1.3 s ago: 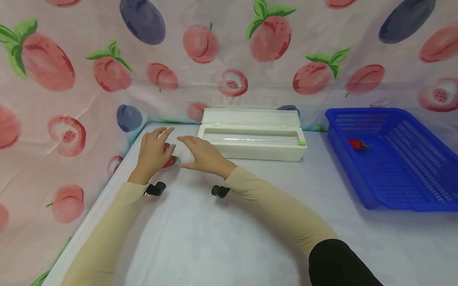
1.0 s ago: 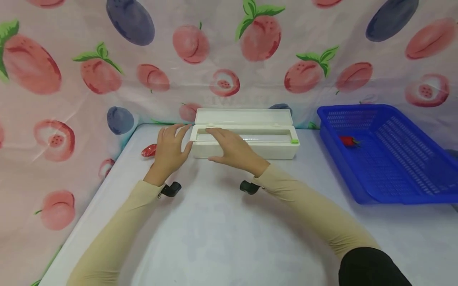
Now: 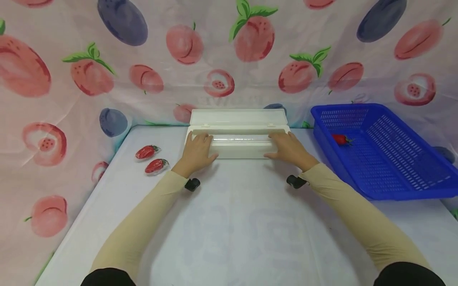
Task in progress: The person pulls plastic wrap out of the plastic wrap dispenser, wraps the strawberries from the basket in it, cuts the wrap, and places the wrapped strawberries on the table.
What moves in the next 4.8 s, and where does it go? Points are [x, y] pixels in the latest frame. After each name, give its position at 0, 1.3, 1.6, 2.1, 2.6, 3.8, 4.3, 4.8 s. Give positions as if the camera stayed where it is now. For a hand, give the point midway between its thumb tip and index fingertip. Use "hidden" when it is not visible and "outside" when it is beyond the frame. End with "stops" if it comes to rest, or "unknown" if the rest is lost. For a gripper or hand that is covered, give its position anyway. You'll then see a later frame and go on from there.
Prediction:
left hand: [216, 146] [217, 138] [218, 138] [225, 137] [224, 137] [219, 133] [230, 133] [230, 132]
right hand: [268, 146] [268, 137] [270, 137] [266, 138] [266, 137] [271, 127] stops

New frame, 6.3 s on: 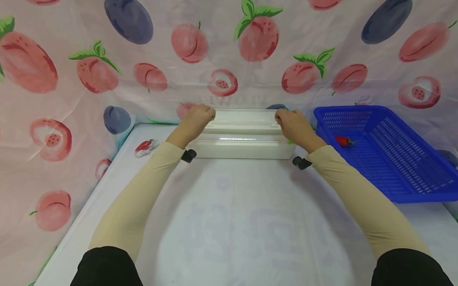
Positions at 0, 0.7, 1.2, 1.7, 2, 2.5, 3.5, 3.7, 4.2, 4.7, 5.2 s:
left hand: [212, 117] [212, 127] [204, 124] [199, 120] [215, 125] [222, 128] [215, 131] [214, 131] [211, 128] [213, 117] [209, 118]

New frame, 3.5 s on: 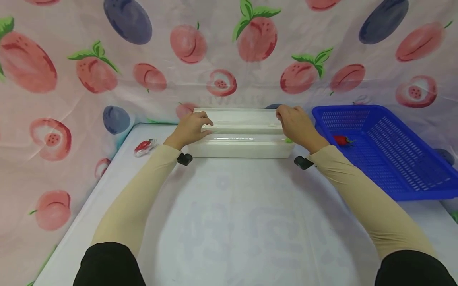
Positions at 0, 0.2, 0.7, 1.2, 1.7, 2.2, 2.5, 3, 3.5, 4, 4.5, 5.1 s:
clear plastic wrap sheet: [243, 129] [243, 129] [243, 128] [243, 127] [242, 127] [243, 127] [243, 129] [240, 132] [241, 129] [240, 124] [240, 122] [239, 142]
left hand: [214, 130] [213, 131] [210, 127] [212, 116] [208, 118] [211, 124] [207, 124] [204, 132] [201, 122] [199, 114] [196, 106] [191, 148]
right hand: [279, 115] [279, 115] [278, 115] [279, 115] [280, 115] [279, 115] [280, 116] [281, 123] [284, 115] [287, 108] [288, 103] [290, 136]

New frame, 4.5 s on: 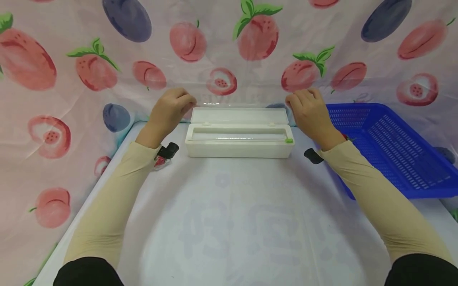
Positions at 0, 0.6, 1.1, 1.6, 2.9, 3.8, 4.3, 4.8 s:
clear plastic wrap sheet: [240, 121] [240, 141] [239, 160] [238, 169] [238, 173] [237, 171] [233, 170] [233, 170]
left hand: [197, 105] [191, 146] [192, 177] [195, 187] [199, 193] [208, 177] [197, 141] [194, 143]
right hand: [289, 101] [291, 134] [286, 168] [279, 187] [280, 194] [275, 187] [316, 130] [361, 98]

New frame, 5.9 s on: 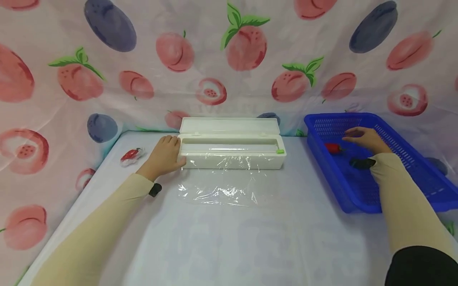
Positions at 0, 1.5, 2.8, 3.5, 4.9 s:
red strawberry with green leaves: [333, 149] [335, 140] [246, 173] [232, 187] [231, 187]
left hand: [183, 149] [183, 147] [183, 147] [224, 184] [209, 198]
right hand: [344, 137] [340, 142] [252, 173] [236, 187] [260, 201]

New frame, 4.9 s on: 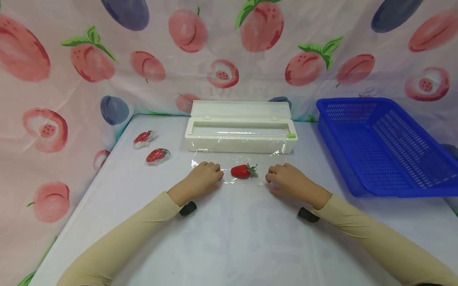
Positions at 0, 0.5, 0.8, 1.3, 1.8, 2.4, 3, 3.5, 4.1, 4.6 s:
red strawberry with green leaves: [242, 172] [242, 172] [242, 169] [243, 163] [243, 159] [243, 162] [245, 166] stops
clear plastic wrap sheet: [239, 164] [240, 163] [241, 161] [244, 160] [245, 159] [245, 159] [249, 160] stops
left hand: [220, 182] [219, 175] [219, 169] [218, 157] [217, 151] [223, 158] [249, 169] [247, 169] [250, 173] [248, 168]
right hand: [271, 186] [277, 182] [277, 174] [278, 163] [277, 156] [278, 159] [277, 170] [279, 167] [276, 161] [280, 161]

